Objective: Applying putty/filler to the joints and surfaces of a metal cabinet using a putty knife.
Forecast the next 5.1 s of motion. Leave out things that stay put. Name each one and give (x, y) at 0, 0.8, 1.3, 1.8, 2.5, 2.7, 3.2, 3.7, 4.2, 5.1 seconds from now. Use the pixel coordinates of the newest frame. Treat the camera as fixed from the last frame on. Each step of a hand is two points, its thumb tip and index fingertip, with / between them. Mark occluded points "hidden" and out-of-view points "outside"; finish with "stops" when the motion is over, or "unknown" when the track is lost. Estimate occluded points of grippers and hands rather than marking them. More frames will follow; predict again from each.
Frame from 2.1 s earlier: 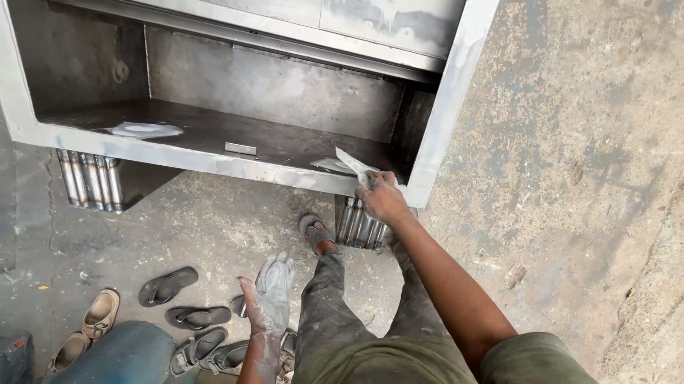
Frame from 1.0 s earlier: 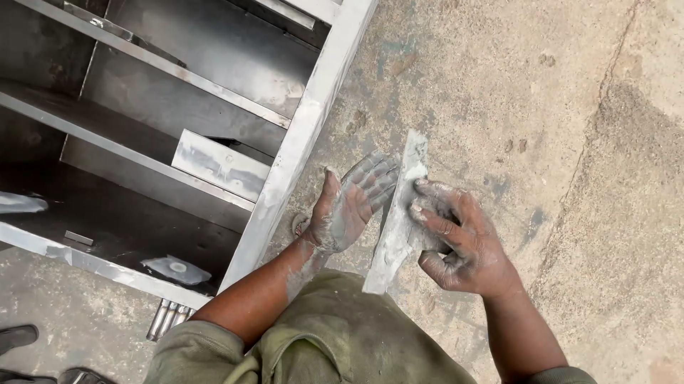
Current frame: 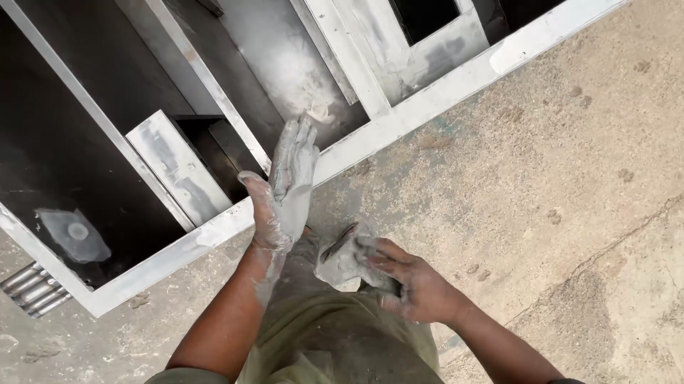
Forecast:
wide metal putty knife: (351, 259) (382, 128) (356, 146) (339, 161) (418, 108) (419, 103) (456, 92) (360, 103) (302, 162) (547, 16)
left hand: (240, 179)/(294, 123) (289, 204)/(321, 187) (247, 227)/(283, 202) (246, 244)/(281, 221) (274, 211)/(312, 194) (296, 194)/(331, 179) (335, 166)/(367, 155) (281, 210)/(318, 168) (310, 329)/(313, 257) (402, 225)/(391, 168)
right hand: (372, 302)/(356, 256) (379, 161)/(379, 131) (354, 174)/(353, 146) (333, 197)/(335, 163) (415, 142)/(418, 112) (417, 136)/(418, 106) (455, 124)/(458, 96) (388, 131)/(360, 111) (327, 154)/(317, 169) outside/(556, 2)

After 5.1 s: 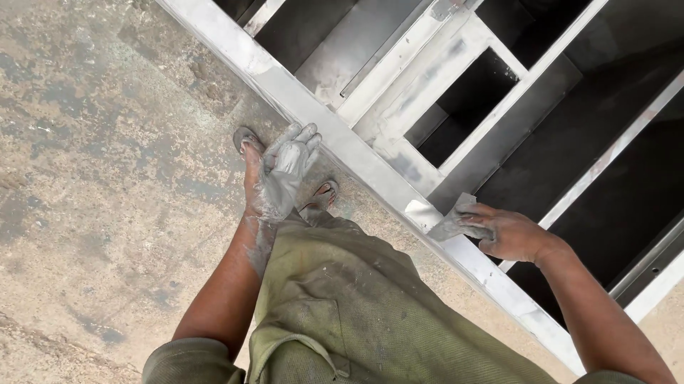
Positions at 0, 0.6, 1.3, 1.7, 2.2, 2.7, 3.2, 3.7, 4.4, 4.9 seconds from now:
wide metal putty knife: (457, 221) (327, 52) (332, 75) (387, 115) (355, 102) (385, 120) (393, 81) (412, 50) outside (417, 16)
left hand: (243, 140)/(299, 123) (139, 106)/(206, 97) (93, 55)/(171, 51) (203, 52)/(263, 46) (201, 110)/(248, 96) (200, 102)/(250, 91) (223, 96)/(270, 92) (250, 80)/(292, 77) (284, 45)/(325, 50) outside/(291, 14)
right hand: (488, 247)/(468, 223) (323, 51)/(324, 28) (322, 65)/(329, 63) (401, 130)/(399, 99) (366, 135)/(352, 113) (398, 151)/(382, 127) (406, 118)/(390, 95) (425, 84)/(411, 60) (469, 33)/(470, 4) (410, 25)/(416, 20)

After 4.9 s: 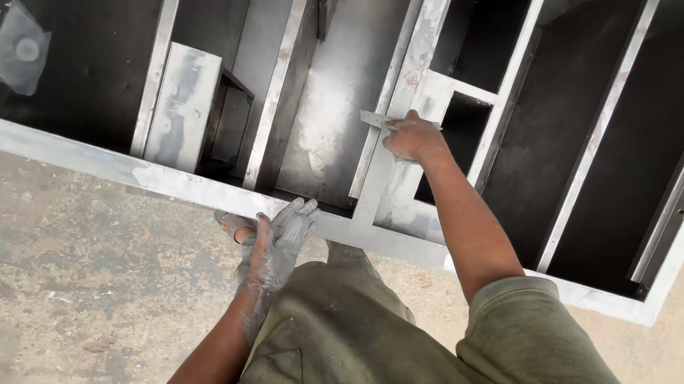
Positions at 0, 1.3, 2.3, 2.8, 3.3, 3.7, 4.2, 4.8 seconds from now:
wide metal putty knife: (389, 126) (412, 235) (382, 179) (352, 236) (254, 198) (329, 220) (447, 108) (394, 185)
left hand: (255, 215)/(298, 199) (317, 139)/(375, 127) (296, 136)/(356, 144) (323, 139)/(326, 128) (155, 98)/(192, 84) (238, 120)/(283, 129) (203, 53)/(263, 59) (194, 114)/(251, 124)
right hand: (388, 141)/(388, 124) (428, 271)/(422, 228) (384, 206)/(394, 190) (342, 253)/(368, 228) (247, 229)/(267, 199) (320, 252)/(336, 211) (457, 99)/(444, 100) (400, 166)/(390, 170)

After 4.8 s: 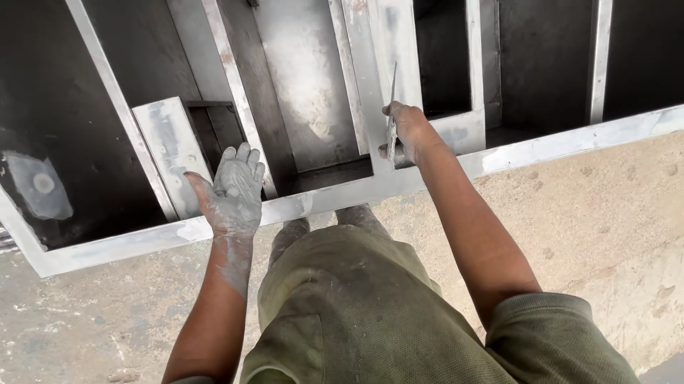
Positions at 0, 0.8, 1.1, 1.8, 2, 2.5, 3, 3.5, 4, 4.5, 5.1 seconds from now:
wide metal putty knife: (392, 126) (415, 199) (488, 106) (448, 121) (399, 102) (460, 92) (442, 94) (431, 52) (411, 23) outside outside
left hand: (181, 175)/(234, 148) (368, 84)/(376, 57) (372, 148)/(414, 81) (356, 204)/(369, 148) (357, 197)/(369, 146) (384, 143)/(409, 100) (318, 143)/(316, 99) (352, 124)/(362, 92) (369, 108)/(383, 80) (370, 102)/(384, 77) (379, 87)/(385, 53)
right hand: (389, 106)/(382, 112) (464, 198)/(424, 182) (519, 119)/(492, 105) (477, 132)/(448, 127) (427, 114)/(403, 104) (470, 109)/(449, 87) (475, 106)/(445, 99) (464, 65)/(441, 61) (441, 32)/(415, 24) outside (472, 4)/outside

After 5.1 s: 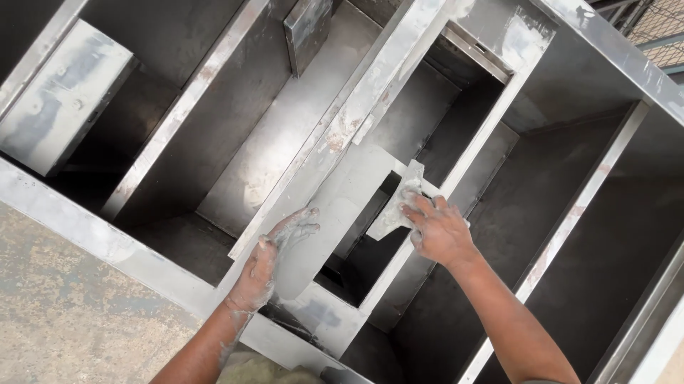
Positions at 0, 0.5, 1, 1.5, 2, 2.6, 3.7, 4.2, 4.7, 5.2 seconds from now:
wide metal putty knife: (402, 204) (342, 334) (286, 291) (293, 283) (318, 303) (321, 252) (381, 320) (387, 289) (368, 179) (380, 176)
left hand: (257, 230)/(308, 205) (309, 287)/(352, 256) (191, 276)/(305, 246) (16, 262)/(172, 199) (53, 287)/(173, 238) (134, 282)/(220, 245) (329, 314)/(376, 291) (316, 257)/(391, 243) (113, 170)/(245, 129) (206, 198)/(277, 178)
right hand: (419, 235)/(405, 210) (367, 354)/(332, 322) (314, 327)/(287, 302) (310, 321)/(293, 292) (331, 330)/(315, 307) (339, 276)/(324, 255) (394, 359)/(371, 319) (400, 328)/(399, 296) (380, 213)/(372, 186) (395, 199)/(375, 177)

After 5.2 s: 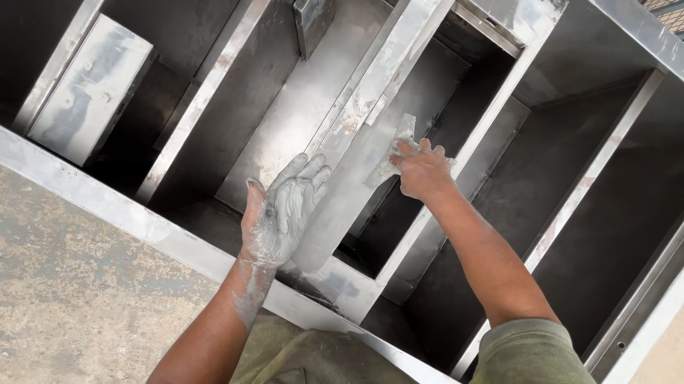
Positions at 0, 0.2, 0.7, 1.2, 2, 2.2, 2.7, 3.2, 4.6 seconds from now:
wide metal putty knife: (394, 156) (409, 197) (379, 269) (318, 186) (271, 204) (276, 227) (243, 267) (250, 285) (390, 320)
left hand: (243, 181)/(302, 160) (292, 201)/(332, 171) (375, 194)/(379, 184) (322, 229)/(322, 211) (279, 250)/(276, 225) (282, 270)/(278, 245) (243, 316)/(246, 283) (235, 337)/(247, 297) (286, 333)/(283, 328)
right hand: (410, 178)/(390, 157) (426, 233)/(412, 199) (417, 295)/(371, 253) (407, 159)/(442, 132) (363, 156)/(379, 117) (354, 173)/(367, 136) (308, 256)/(312, 223) (313, 277)/(283, 267) (387, 380)/(385, 313)

